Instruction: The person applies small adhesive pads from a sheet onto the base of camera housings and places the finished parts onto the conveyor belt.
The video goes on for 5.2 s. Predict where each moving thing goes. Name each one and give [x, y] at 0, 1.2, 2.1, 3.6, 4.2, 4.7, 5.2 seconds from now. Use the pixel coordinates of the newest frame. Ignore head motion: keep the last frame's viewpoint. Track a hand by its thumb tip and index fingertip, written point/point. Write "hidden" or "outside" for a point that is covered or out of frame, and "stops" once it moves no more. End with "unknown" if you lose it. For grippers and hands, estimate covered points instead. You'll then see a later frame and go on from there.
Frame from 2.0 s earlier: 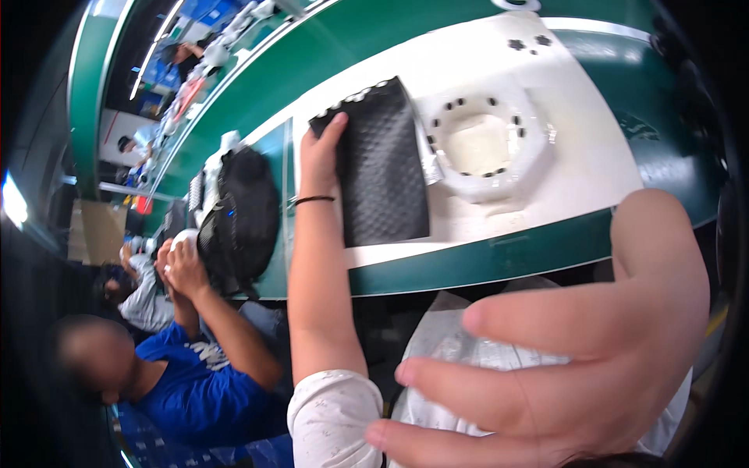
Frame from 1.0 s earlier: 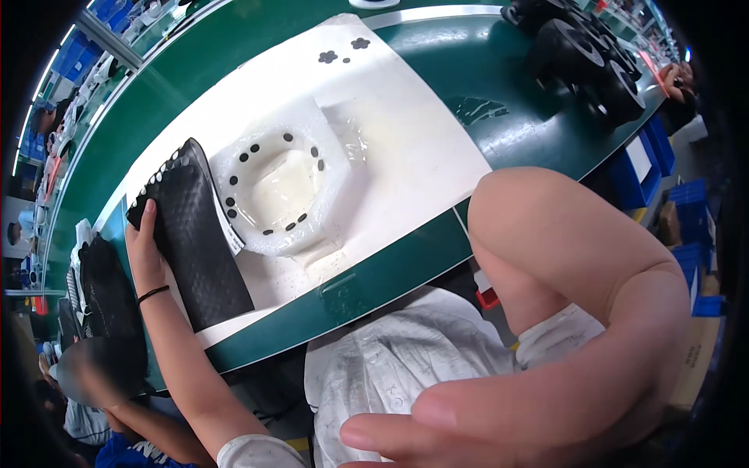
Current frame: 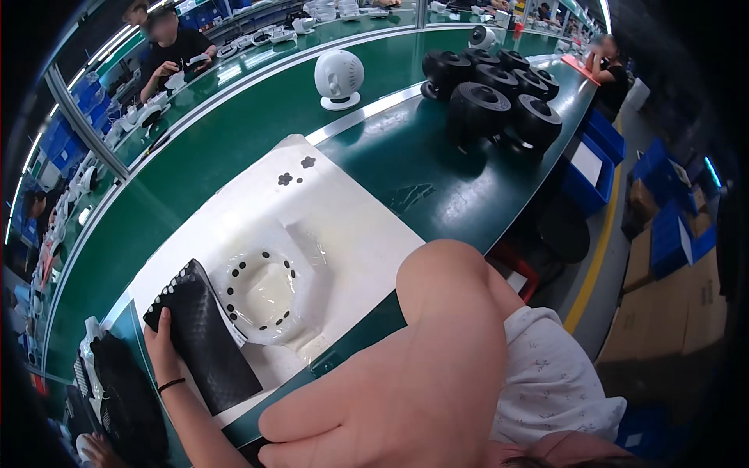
left hand: [162, 311]/[161, 302] [158, 313]/[155, 302] [164, 302]/[139, 290] [175, 310]/[157, 295] [179, 312]/[163, 297] [104, 349]/[100, 341] [110, 327]/[109, 308]
right hand: outside outside [201, 241]/[193, 217] [214, 257]/[217, 254] [214, 259]/[219, 254] [212, 252]/[203, 241] [145, 322]/[109, 268]

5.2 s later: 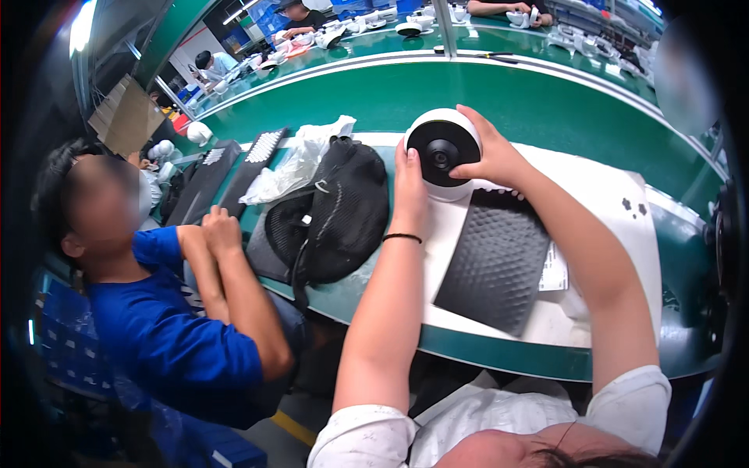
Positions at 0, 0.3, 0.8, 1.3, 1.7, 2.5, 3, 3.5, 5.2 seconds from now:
black adhesive pad sheet: [494, 262] [494, 262] [494, 262] [494, 262] [494, 262] [494, 262] [494, 262] [494, 262] [426, 234]
white round camera housing with black face: [444, 152] [473, 148] [546, 208] [559, 228] [554, 230] [546, 233] [542, 236] [544, 213] [625, 259]
left hand: [408, 148]/[409, 134] [418, 159]/[406, 129] [495, 216]/[476, 175] [512, 241]/[493, 188] [501, 229]/[497, 196] [512, 222]/[508, 186] [520, 217]/[516, 182] [478, 192]/[515, 191] [399, 176]/[402, 152]
right hand: [456, 182]/[459, 112] [500, 170]/[481, 93] [558, 221]/[536, 169] [574, 257]/[554, 187] [568, 254]/[551, 215] [569, 246]/[552, 231] [562, 242]/[550, 227] [546, 291]/[546, 274] [622, 230]/[608, 196]

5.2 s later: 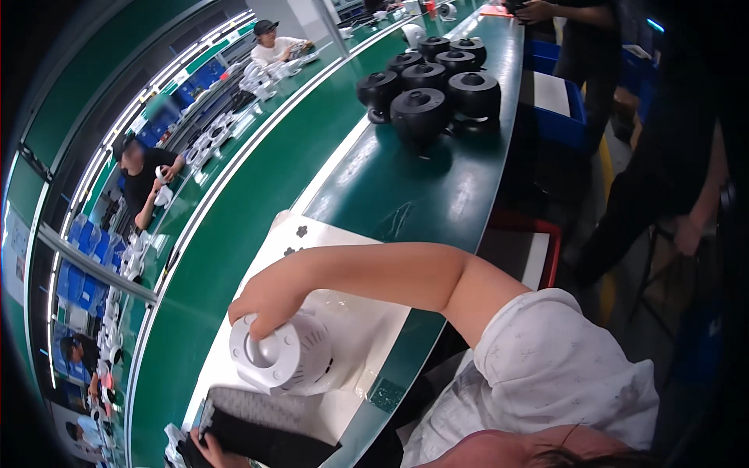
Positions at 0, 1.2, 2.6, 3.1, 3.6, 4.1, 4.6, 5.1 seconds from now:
black adhesive pad sheet: [263, 435] [307, 419] [298, 438] [296, 444] [287, 436] [301, 448] [325, 430] [336, 432]
white round camera housing with black face: [281, 351] [261, 358] stops
left hand: [207, 442]/[192, 430] [273, 433]/[232, 404] [265, 414]/[259, 414] [271, 412]/[259, 412] [269, 431]/[262, 436] [270, 434]/[263, 435] [283, 434]/[280, 424] [296, 428]/[292, 419]
right hand: [261, 337]/[242, 323] [275, 388]/[260, 382] [313, 314]/[269, 272] [277, 363]/[228, 359] [260, 404]/[193, 404] [267, 427]/[213, 450] [252, 311]/[194, 293] [267, 333]/[210, 352]

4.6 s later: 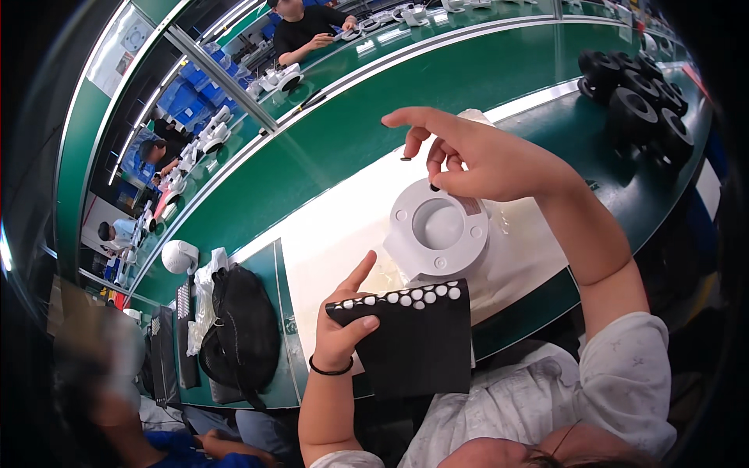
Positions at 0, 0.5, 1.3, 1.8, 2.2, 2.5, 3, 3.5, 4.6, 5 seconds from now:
black adhesive pad sheet: [415, 339] [422, 346] [432, 358] [436, 360] [437, 361] [437, 362] [433, 365] stops
left hand: [374, 321]/[376, 309] [388, 321]/[390, 310] [411, 339]/[418, 323] [416, 342]/[424, 324] [418, 345]/[425, 325] [419, 343]/[425, 324] [421, 343]/[426, 332] [423, 342]/[425, 330] [425, 336]/[416, 330] [425, 334]/[416, 332]
right hand: [447, 176]/[391, 121] [455, 207]/[382, 189] [427, 200]/[379, 172] [447, 210]/[395, 192] [452, 236]/[402, 221] [454, 256]/[409, 237] [489, 269]/[475, 249] [473, 282]/[472, 276] [480, 335]/[460, 286] [456, 327]/[439, 318]

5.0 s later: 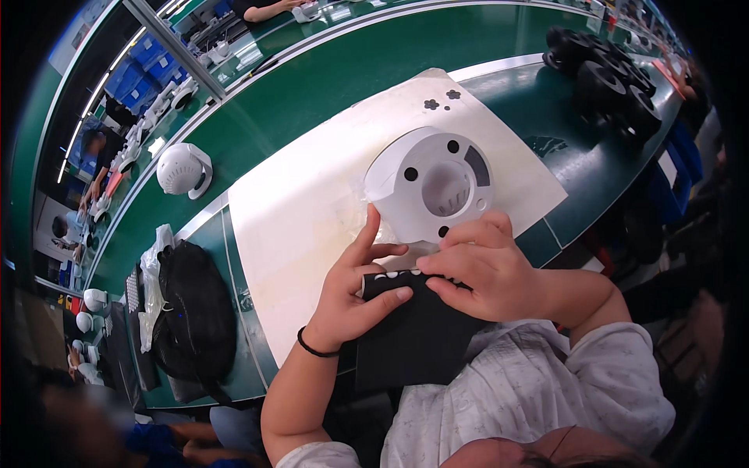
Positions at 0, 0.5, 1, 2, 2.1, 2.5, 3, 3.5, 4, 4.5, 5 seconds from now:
black adhesive pad sheet: [415, 328] [420, 327] [420, 329] [416, 323] [421, 321] [417, 314] [378, 317] [368, 318] [379, 319] [407, 305] [416, 295]
white round camera housing with black face: [428, 187] [428, 187] [428, 187] [414, 68] [428, 44] [407, 39] [409, 25] stops
white round camera housing with black face: [184, 170] [184, 170] [184, 170] [184, 170] [184, 170] [184, 170] [184, 170] [242, 95] [364, 169] [425, 178] [419, 175]
left hand: [405, 292]/[394, 292] [399, 295]/[398, 288] [400, 296]/[404, 279] [398, 292]/[393, 284] [405, 289]/[403, 278] [402, 291]/[407, 273] [355, 285]/[355, 279] [351, 280]/[357, 274] [350, 285]/[336, 291] [361, 300]/[345, 303] [365, 302]/[353, 301]
right hand: [441, 281]/[426, 268] [488, 215]/[497, 177] [510, 253]/[479, 227] [426, 92]/[422, 86] [419, 80]/[418, 74] [405, 87]/[414, 86] [279, 162]/[279, 156] [291, 122]/[287, 108] [418, 90]/[418, 111] [446, 148]/[440, 151] [451, 268]/[440, 229]

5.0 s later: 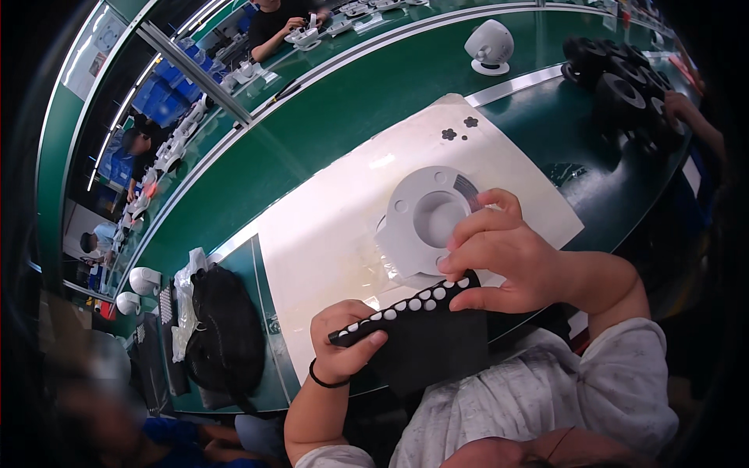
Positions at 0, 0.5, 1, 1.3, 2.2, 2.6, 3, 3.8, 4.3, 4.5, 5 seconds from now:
black adhesive pad sheet: [427, 331] [434, 329] [431, 330] [431, 330] [440, 363] [453, 363] [446, 334] [431, 340] [427, 327] [433, 330] [451, 325]
left hand: [382, 334]/[372, 332] [394, 323]/[384, 308] [388, 321]/[376, 321] [388, 317]/[380, 314] [405, 330]/[400, 328] [413, 323]/[401, 326] [412, 316]/[397, 319] [388, 325]/[363, 296] [383, 309]/[376, 296] [380, 314]/[352, 289] [420, 312]/[406, 312]
right hand: [459, 309]/[448, 275] [457, 285]/[455, 263] [459, 288]/[468, 273] [466, 295]/[477, 278] [438, 342]/[415, 350] [454, 337]/[439, 351] [457, 159]/[397, 94] [451, 233]/[380, 225] [399, 194]/[372, 156] [401, 204]/[363, 165] [428, 179]/[391, 138]

